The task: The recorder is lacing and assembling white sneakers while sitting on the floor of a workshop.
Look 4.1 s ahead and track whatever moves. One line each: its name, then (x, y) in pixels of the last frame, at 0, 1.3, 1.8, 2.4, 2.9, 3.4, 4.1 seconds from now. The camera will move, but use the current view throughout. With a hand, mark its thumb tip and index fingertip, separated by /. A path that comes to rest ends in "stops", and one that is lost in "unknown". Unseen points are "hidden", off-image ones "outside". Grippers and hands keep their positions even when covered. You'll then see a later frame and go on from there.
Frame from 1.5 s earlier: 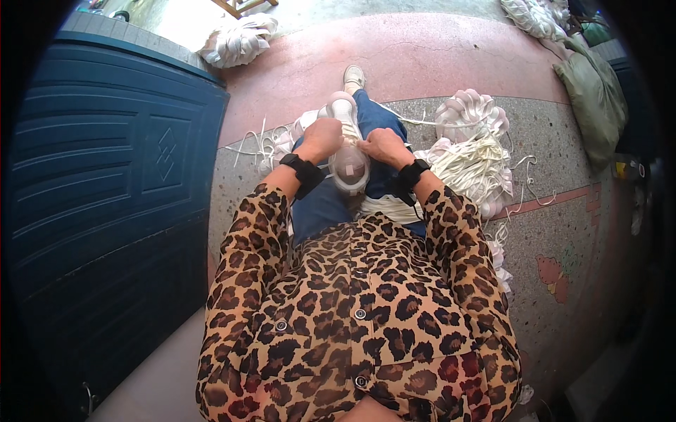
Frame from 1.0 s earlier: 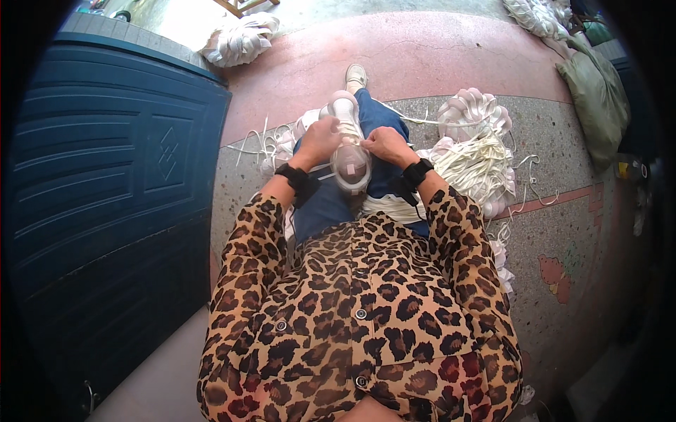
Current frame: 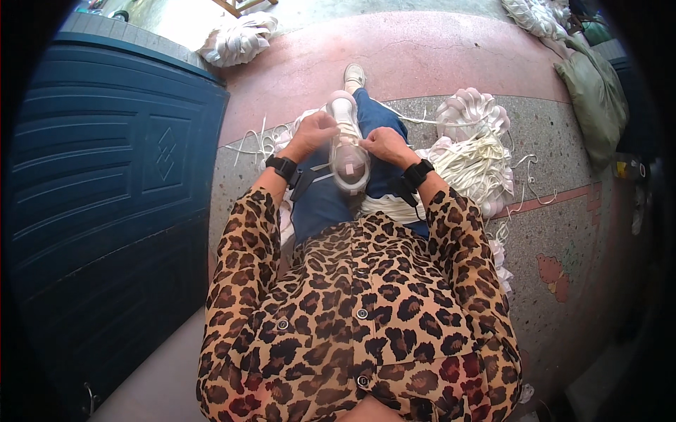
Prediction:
left hand: (338, 130)/(334, 129) (294, 129)/(299, 135) (290, 155)/(288, 145) (335, 163)/(334, 163) (323, 149)/(323, 154) (330, 145)/(327, 148) (333, 145)/(333, 141)
right hand: (360, 144)/(371, 149) (374, 100)/(370, 91) (407, 137)/(412, 130) (379, 147)/(376, 148) (362, 145)/(365, 147) (362, 144)/(370, 145) (367, 147)/(366, 145)

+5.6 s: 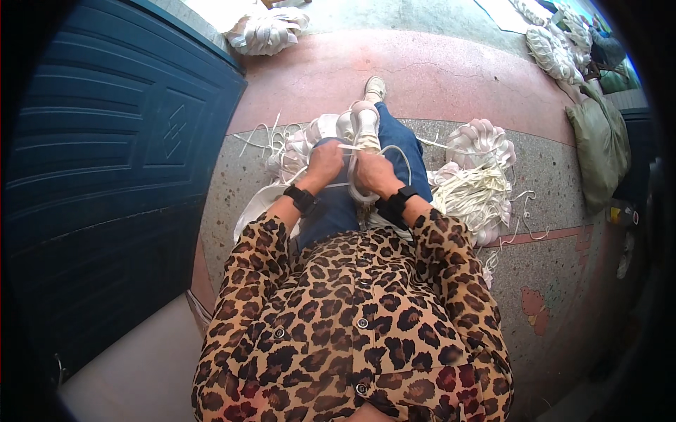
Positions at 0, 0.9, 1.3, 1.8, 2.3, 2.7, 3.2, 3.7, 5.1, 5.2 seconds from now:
white shoelace: (364, 146) (393, 112) (365, 149) (367, 151) (363, 149) (366, 147) (367, 144) (367, 147) (345, 142) (345, 142)
left hand: (339, 147)/(340, 149) (390, 173)/(396, 169) (276, 107)/(284, 114) (339, 166)/(341, 165) (341, 162)/(338, 165) (353, 162)/(348, 162) (349, 165)/(350, 163) (366, 148)/(362, 147) (237, 224)/(240, 226) (219, 201)/(220, 202)
right hand: (362, 163)/(362, 165) (454, 71)/(446, 85) (407, 151)/(406, 153) (389, 165)/(388, 165) (381, 167)/(382, 166) (376, 166)/(389, 167) (381, 167)/(383, 167) (375, 144)/(377, 145) (394, 174)/(385, 167) (401, 158)/(390, 147)

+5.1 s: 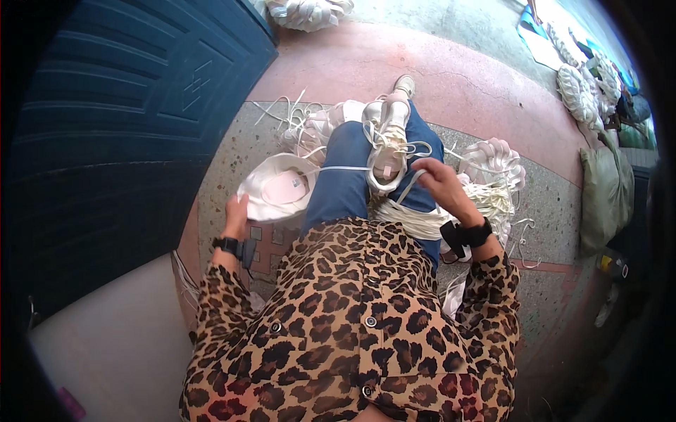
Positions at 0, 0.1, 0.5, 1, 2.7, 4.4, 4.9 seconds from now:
white and pink sneaker upper: (277, 188) (267, 180) (272, 122) (276, 133) (392, 146) stops
white shoelace: (412, 181) (419, 174) (427, 172) (394, 205) (404, 194) (404, 194) (397, 130)
white and pink sneaker upper: hidden hidden (268, 169) (268, 169) (277, 113) (379, 129) (379, 129)
left hand: (247, 194)/(248, 198) (233, 168)/(233, 170) (279, 80)/(281, 79) (270, 90)/(274, 94) (340, 158)/(333, 151) (375, 160)/(367, 156) (367, 125)/(372, 123)
right hand: (421, 176)/(413, 167) (434, 162)/(425, 148) (461, 123)/(455, 98) (415, 256)/(407, 248) (438, 143)/(420, 138) (404, 170)/(411, 169) (416, 142)/(413, 132)

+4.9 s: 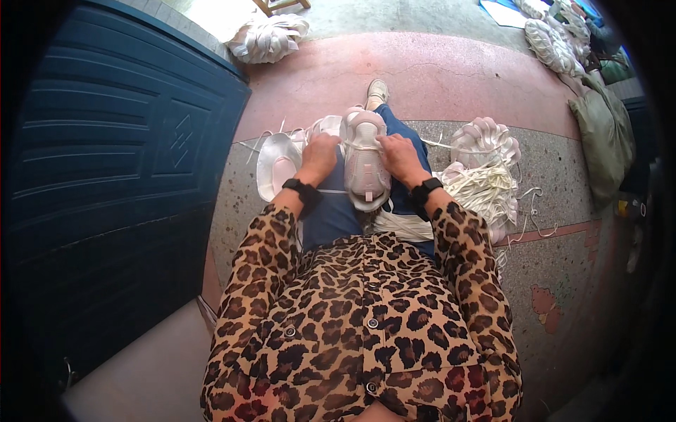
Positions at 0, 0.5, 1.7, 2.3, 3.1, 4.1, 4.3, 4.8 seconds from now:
white shoelace: (361, 146) (371, 144) (372, 145) (390, 146) (368, 152) stops
left hand: (335, 147)/(340, 145) (353, 144)/(351, 142) (295, 184)/(302, 174) (274, 152)/(277, 143) (179, 143)/(188, 142) (344, 161)/(348, 169) (365, 158)/(368, 162) (363, 151)/(367, 156)
right hand: (386, 151)/(381, 142) (395, 146)/(389, 137) (411, 100)/(418, 97) (547, 137)/(547, 128) (573, 244)/(572, 246) (385, 152)/(386, 152) (381, 156)/(381, 154) (371, 166)/(379, 157)

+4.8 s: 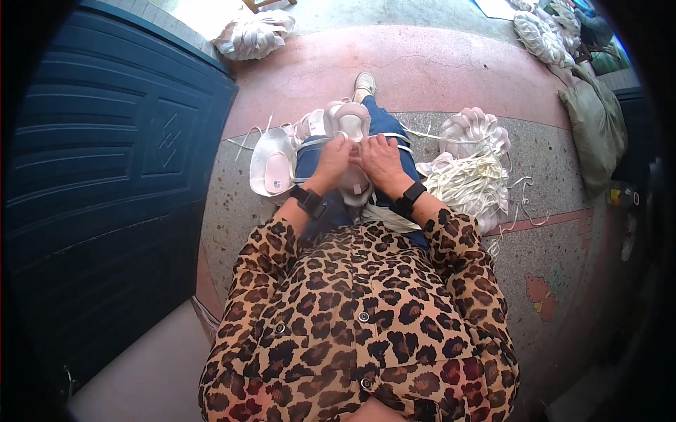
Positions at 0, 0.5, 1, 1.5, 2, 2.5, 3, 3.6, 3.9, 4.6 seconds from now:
left hand: (350, 142)/(355, 147) (362, 143)/(357, 150) (364, 146)/(360, 151) (363, 145)/(358, 149) (365, 149)/(356, 151) (330, 154)/(336, 160) (345, 149)/(340, 146) (335, 143)/(333, 143) (338, 143)/(336, 143) (341, 155)/(340, 146)
right hand: (359, 157)/(367, 148) (369, 154)/(373, 150) (374, 152)/(376, 148) (370, 149)/(371, 145) (369, 150)/(368, 144) (348, 182)/(347, 179) (357, 148)/(361, 152) (353, 147)/(351, 146) (353, 151)/(348, 147) (347, 151)/(352, 154)

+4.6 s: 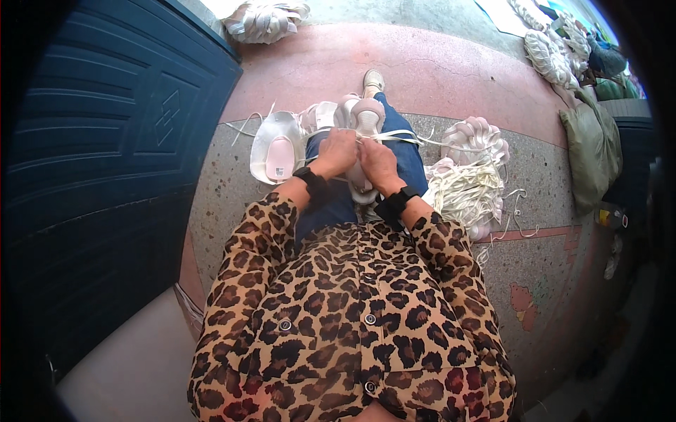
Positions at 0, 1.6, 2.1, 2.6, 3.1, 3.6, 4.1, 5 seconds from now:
white shoelace: (376, 136) (369, 133) (371, 134) (406, 144) (494, 177) (452, 166) (475, 165) (560, 93)
left hand: (352, 149)/(352, 141) (364, 139)/(364, 142) (362, 131)/(364, 129) (364, 114)/(373, 111) (373, 130)/(381, 124) (391, 134)/(394, 129) (393, 131)/(396, 130) (403, 139)/(409, 130)
right hand: (359, 147)/(364, 150) (373, 139)/(365, 136) (383, 131)/(374, 128) unknown

